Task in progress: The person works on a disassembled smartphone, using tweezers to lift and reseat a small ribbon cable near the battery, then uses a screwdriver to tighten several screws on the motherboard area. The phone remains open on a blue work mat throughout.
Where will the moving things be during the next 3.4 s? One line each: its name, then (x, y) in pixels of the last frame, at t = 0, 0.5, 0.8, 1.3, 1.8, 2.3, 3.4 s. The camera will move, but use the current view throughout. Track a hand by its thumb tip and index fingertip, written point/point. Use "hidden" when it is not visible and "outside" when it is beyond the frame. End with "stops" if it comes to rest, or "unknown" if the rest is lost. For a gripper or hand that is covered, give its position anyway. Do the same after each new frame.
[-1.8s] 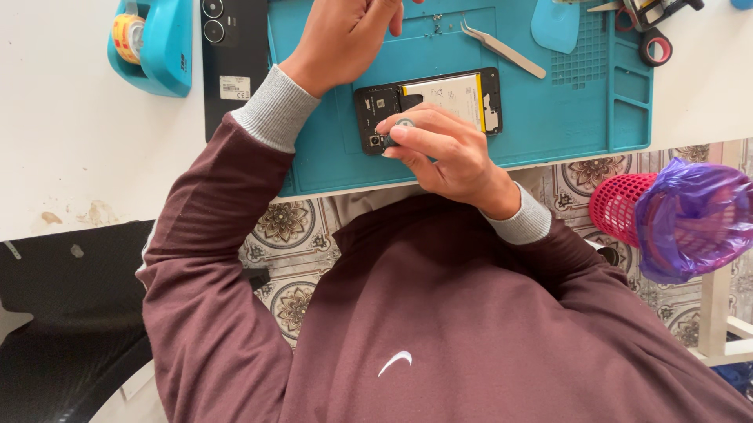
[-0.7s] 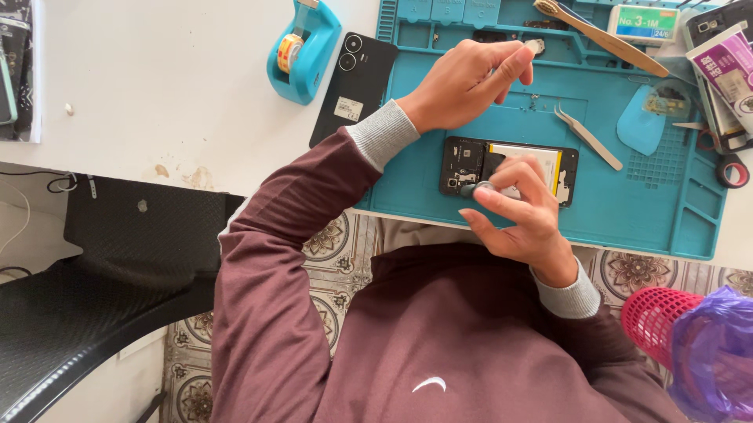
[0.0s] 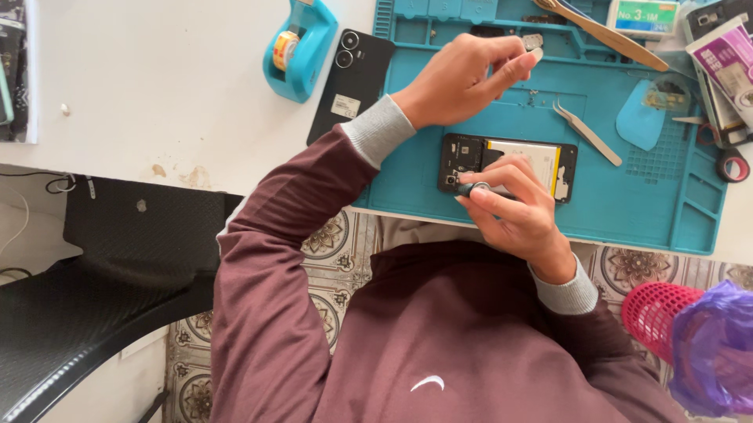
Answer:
grey precision screwdriver: (473, 189) (471, 195) (476, 194) (483, 191) (583, 159) (611, 146) (617, 145)
left hand: (533, 63)/(518, 76) (517, 102)/(513, 92) (520, 112)/(518, 104) (531, 94)/(512, 82) (546, 83)/(533, 87) (556, 104)/(535, 120) (558, 109)/(543, 122)
right hand: (457, 195)/(470, 187) (465, 206)/(467, 199) (464, 203)/(471, 198) (463, 194)/(494, 183) (556, 161)/(634, 159) (591, 144)/(670, 159) (598, 142)/(678, 157)

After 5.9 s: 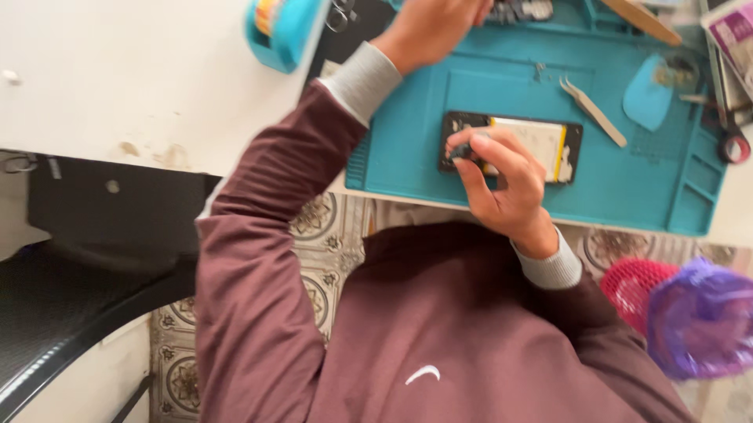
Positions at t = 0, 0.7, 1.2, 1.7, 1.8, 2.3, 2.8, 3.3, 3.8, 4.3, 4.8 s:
grey precision screwdriver: (462, 152) (456, 154) (460, 153) (456, 156) (455, 157) (451, 160) (650, 112) (617, 92) (621, 88) stops
right hand: (457, 156)/(476, 134) (448, 163)/(465, 150) (442, 168)/(465, 147) (436, 171)/(459, 153) (440, 169)/(459, 155) (433, 167)/(450, 161) (602, 114)/(691, 117) (596, 96)/(660, 94) (606, 93)/(670, 103) (613, 95)/(689, 110) (609, 90)/(690, 107)

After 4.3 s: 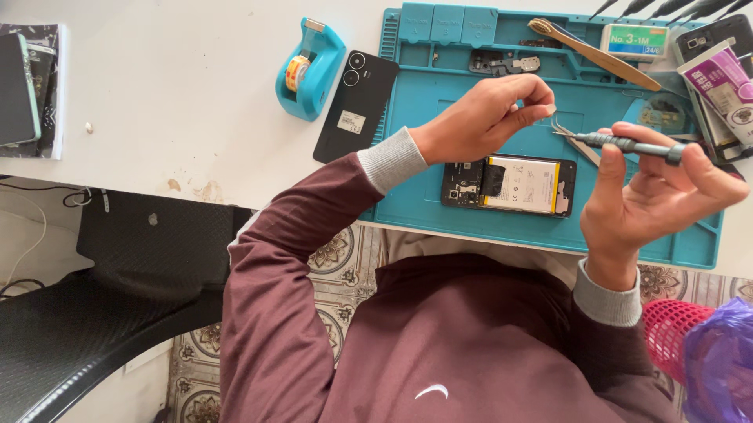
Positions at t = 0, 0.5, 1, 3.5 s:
grey precision screwdriver: (620, 145) (617, 142) (631, 136) (466, 141)
left hand: (545, 114)/(540, 110) (543, 107)/(541, 115) (548, 117)/(547, 127) unknown
right hand: (608, 143)/(682, 157) (602, 139)/(682, 154) (616, 134)/(689, 152) (460, 147)/(472, 128)

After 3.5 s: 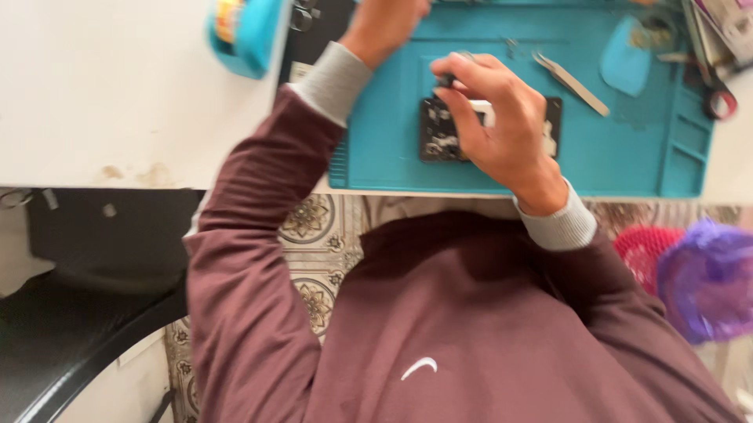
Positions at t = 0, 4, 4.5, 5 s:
grey precision screwdriver: (447, 79) (540, 47) (542, 42) (588, 9)
tiny screw: hidden (506, 70) (506, 65) (517, 49)
right hand: (440, 88)/(454, 61) (556, 39)/(557, 31) (555, 38)/(562, 32) (582, 35)/outside

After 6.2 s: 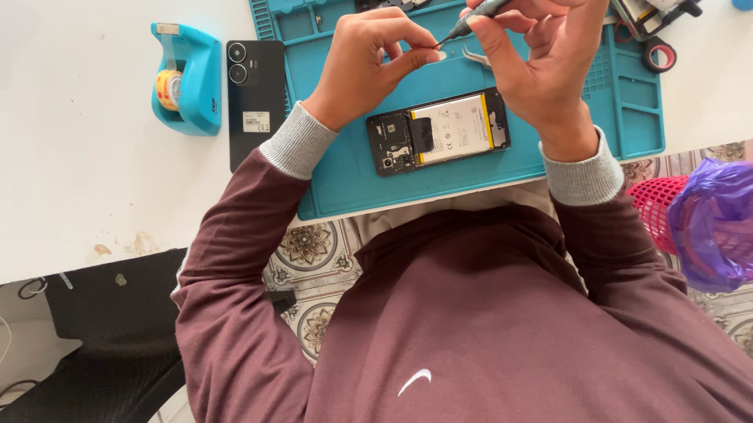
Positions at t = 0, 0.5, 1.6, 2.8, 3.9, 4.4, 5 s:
grey precision screwdriver: (476, 16) (468, 23) (479, 21) (432, 93) (411, 100) (413, 115) (421, 109)
left hand: (438, 57)/(431, 46) (439, 62)/(430, 53) (434, 58)/(421, 53) (356, 12)/(371, 44) (357, 16)/(372, 49) (357, 21)/(369, 54) (400, 36)/(387, 37)
right hand: (476, 21)/outside (467, 31)/outside (469, 38)/outside (421, 112)/(451, 81) (408, 123)/(423, 92) (398, 130)/(421, 100) (397, 122)/(426, 103)

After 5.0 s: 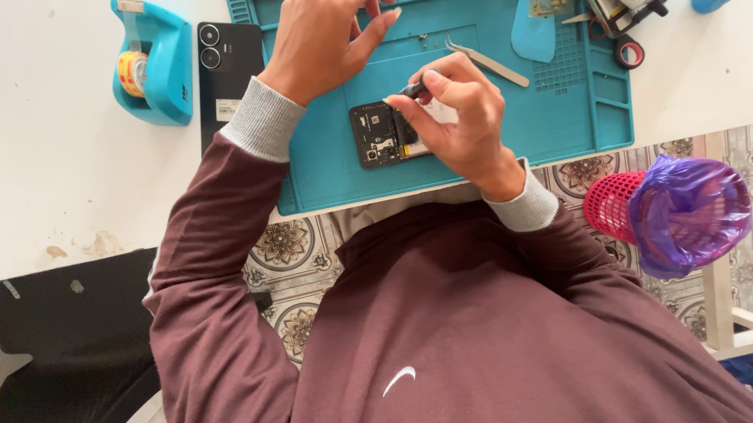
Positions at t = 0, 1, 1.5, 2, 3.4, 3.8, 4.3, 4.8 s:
grey precision screwdriver: (415, 88) (407, 98) (403, 82) (546, 9) (511, 46) (508, 46) stops
left hand: (389, 18)/(376, 18) (434, 50)/(432, 40) (430, 24)/(419, 20) (408, 26)/(403, 28) (440, 30)/(435, 50) stops
right hand: (390, 102)/(423, 80) (391, 120)/(402, 94) (389, 91)/(416, 68) (514, 19)/outside (486, 59)/(573, 45) (482, 55)/(572, 37) (480, 53)/(567, 43) (479, 57)/(564, 47)

